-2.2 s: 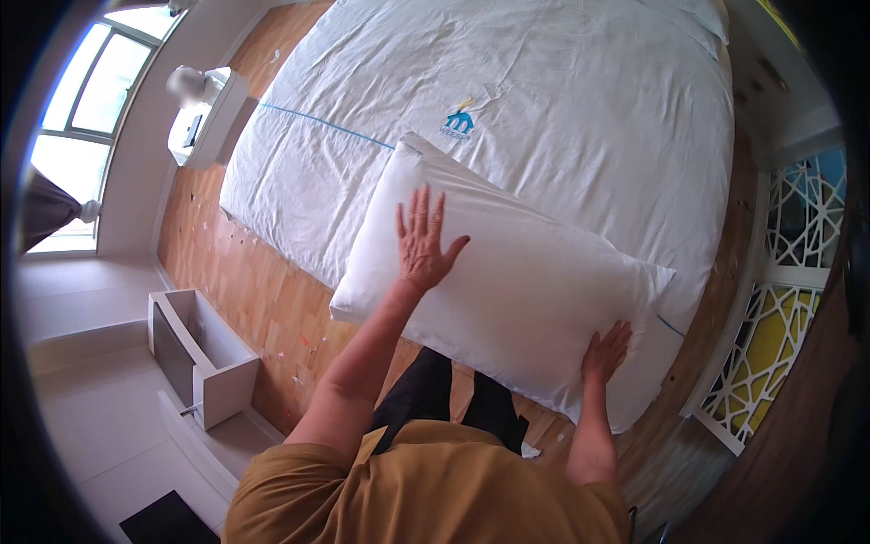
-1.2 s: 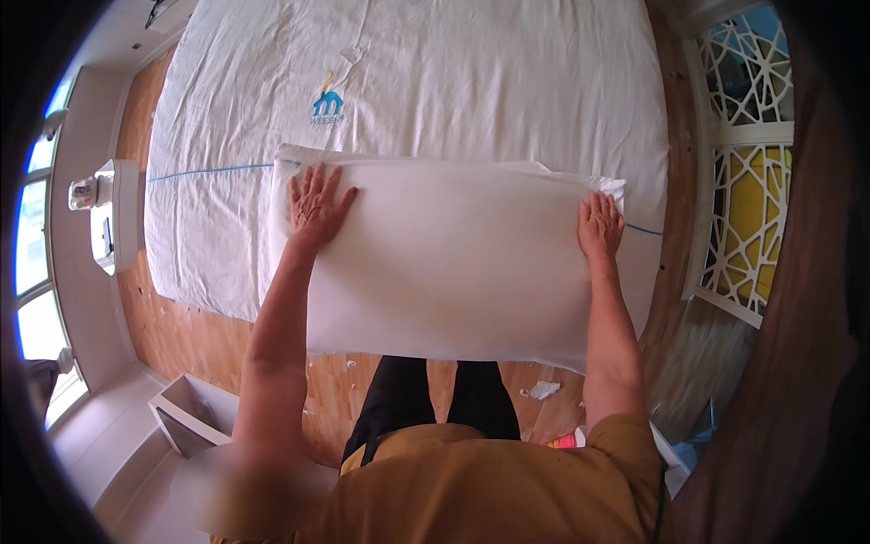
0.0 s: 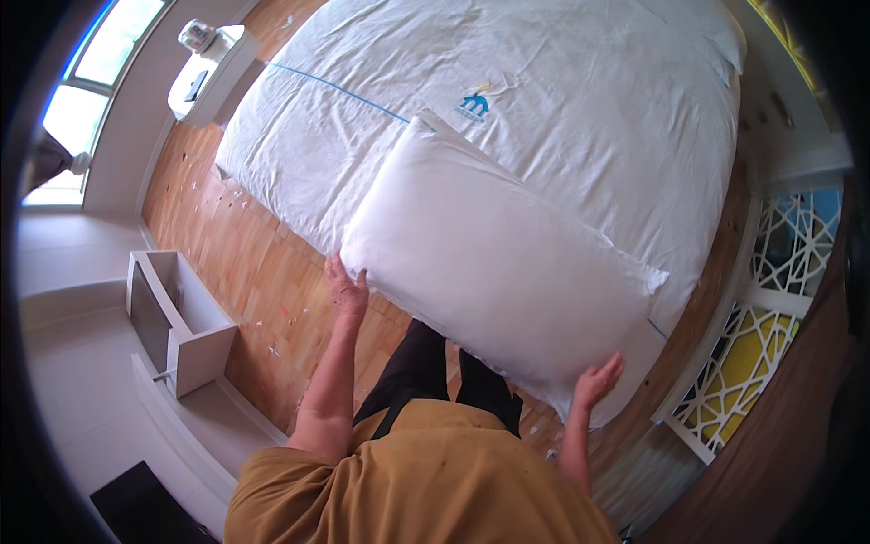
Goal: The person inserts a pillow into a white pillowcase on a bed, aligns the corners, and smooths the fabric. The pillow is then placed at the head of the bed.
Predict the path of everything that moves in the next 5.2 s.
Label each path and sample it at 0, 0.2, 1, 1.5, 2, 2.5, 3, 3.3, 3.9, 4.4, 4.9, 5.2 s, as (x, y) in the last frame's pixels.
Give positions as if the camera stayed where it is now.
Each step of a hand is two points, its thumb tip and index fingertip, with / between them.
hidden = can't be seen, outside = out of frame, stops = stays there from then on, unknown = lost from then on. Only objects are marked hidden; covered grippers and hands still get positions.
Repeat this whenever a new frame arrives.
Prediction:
left hand: (371, 273)/(338, 248) (435, 271)/(409, 235) (432, 308)/(414, 256) (457, 278)/(465, 231) (469, 288)/(475, 243) unknown
right hand: (594, 364)/(615, 351) (502, 302)/(514, 273) (442, 172)/(452, 152) (514, 231)/(531, 211) (563, 301)/(589, 291) (577, 354)/(600, 358) (581, 368)/(599, 371) (555, 340)/(583, 337) (568, 335)/(593, 330) (548, 250)/(568, 235) (567, 224)/(573, 226) (561, 240)/(564, 254)

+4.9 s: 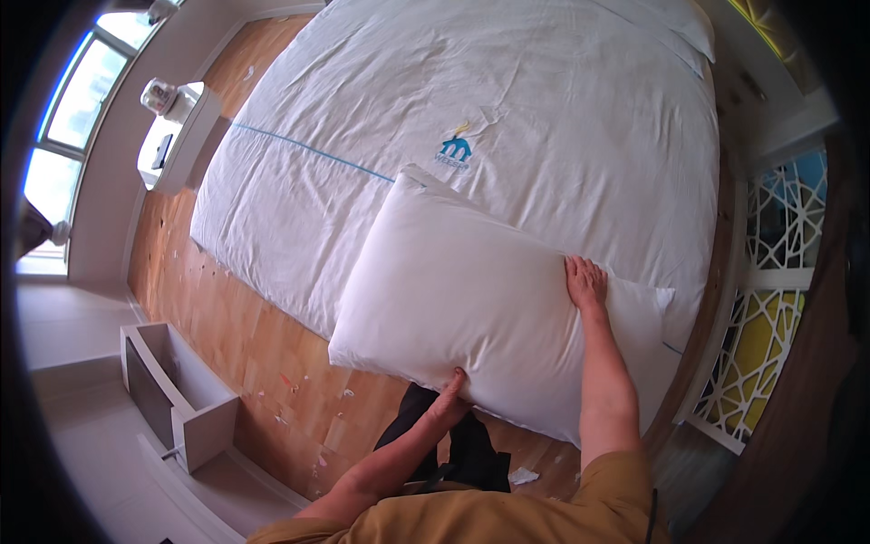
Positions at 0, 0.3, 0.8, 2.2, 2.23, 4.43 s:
white pillow in pillowcase: (489, 310) (485, 317) (439, 366) (220, 399) (216, 396) (152, 183)
left hand: (456, 370)/(470, 365) (448, 366)/(462, 361) (385, 441)/(415, 423) (235, 462)/(243, 441) (229, 458)/(237, 437) (121, 224)/(140, 223)
right hand: (567, 261)/(572, 260) (564, 280)/(569, 293) (557, 358)/(555, 360) (174, 389)/(192, 385) (169, 382)/(185, 377) (135, 163)/(140, 168)

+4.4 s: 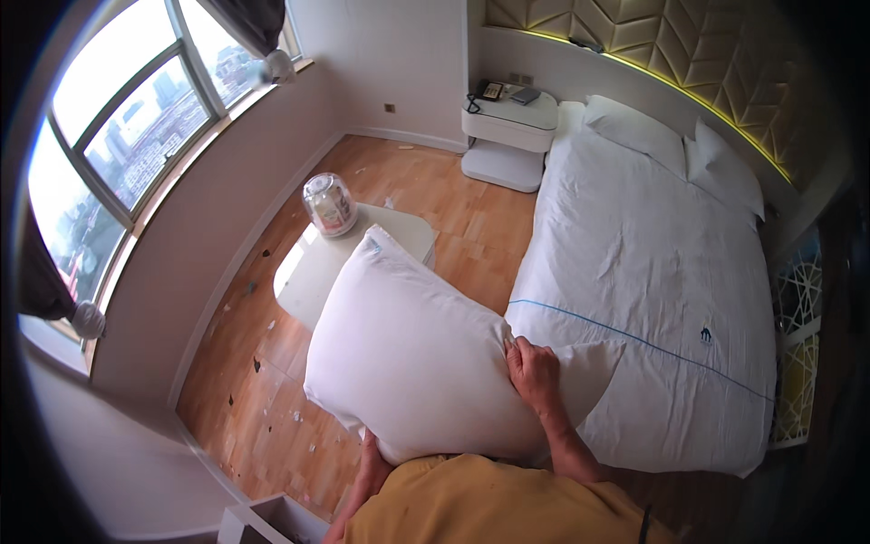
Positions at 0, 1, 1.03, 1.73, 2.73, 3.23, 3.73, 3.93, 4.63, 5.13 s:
white pillow in pillowcase: (428, 360) (470, 235) (470, 228) (512, 170) (544, 104) (582, 119) (589, 114) (589, 108) (633, 112) (635, 112)
left hand: (369, 420)/(391, 415) (412, 272)/(432, 282) (413, 263)/(434, 276) (463, 196)/(477, 215) (500, 128)/(505, 143) (546, 127)/(546, 144) (553, 126)/(552, 142) (557, 125)/(555, 139) (640, 126)/(639, 141) (599, 101)/(589, 96)
right hand: (509, 344)/(517, 354) (554, 272)/(556, 287) (555, 264)/(557, 279) (574, 195)/(577, 208) (574, 131)/(588, 138) (612, 153)/(619, 164) (623, 141)/(627, 149) (623, 124)/(627, 132) (656, 128)/(665, 127) (662, 148)/(662, 168)

